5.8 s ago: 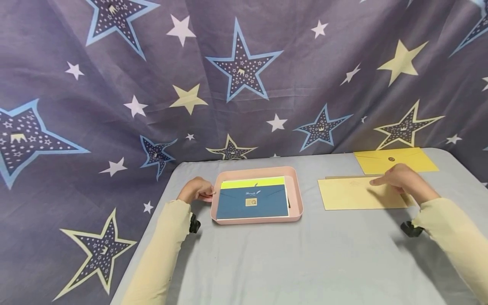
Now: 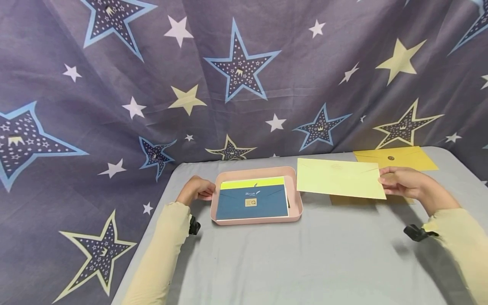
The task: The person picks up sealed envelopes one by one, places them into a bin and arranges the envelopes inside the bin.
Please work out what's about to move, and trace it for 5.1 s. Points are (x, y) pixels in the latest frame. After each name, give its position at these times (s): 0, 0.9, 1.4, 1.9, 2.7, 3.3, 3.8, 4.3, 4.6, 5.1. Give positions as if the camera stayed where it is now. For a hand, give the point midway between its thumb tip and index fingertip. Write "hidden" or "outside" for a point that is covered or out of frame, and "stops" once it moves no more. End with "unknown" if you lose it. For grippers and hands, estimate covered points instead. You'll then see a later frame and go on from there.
pale yellow envelope: (340, 179) (304, 178) (290, 180) (281, 182) (272, 183) (263, 184) (257, 185) (251, 186) stops
right hand: (366, 177) (330, 171) (314, 170) (303, 172) (294, 174) (285, 174) (279, 175) (273, 176) (273, 176) (277, 179)

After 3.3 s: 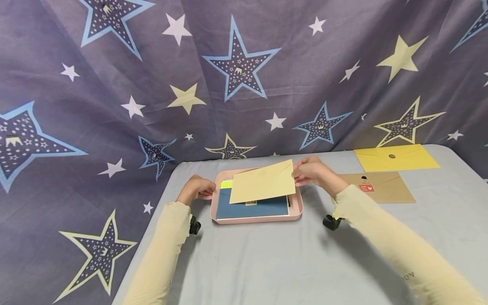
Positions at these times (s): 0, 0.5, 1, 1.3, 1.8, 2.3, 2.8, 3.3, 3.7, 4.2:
pale yellow envelope: (263, 183) (257, 184) (251, 185) (250, 186) (250, 187) (251, 188) stops
right hand: (285, 173) (279, 174) (273, 175) (272, 175) (276, 179) (279, 180) (280, 182) stops

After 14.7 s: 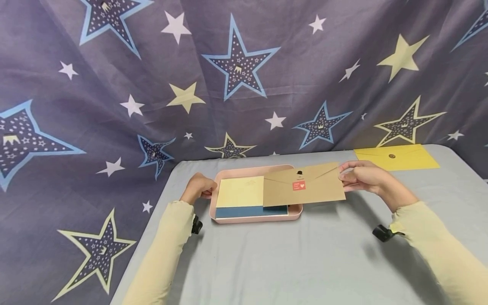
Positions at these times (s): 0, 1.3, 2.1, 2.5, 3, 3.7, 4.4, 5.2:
brown envelope with red sticker: (303, 186) (276, 194) (270, 197) (265, 197) (258, 197) (251, 196) stops
right hand: (329, 175) (300, 181) (294, 186) (289, 187) (282, 187) (275, 187) (275, 185) (278, 188)

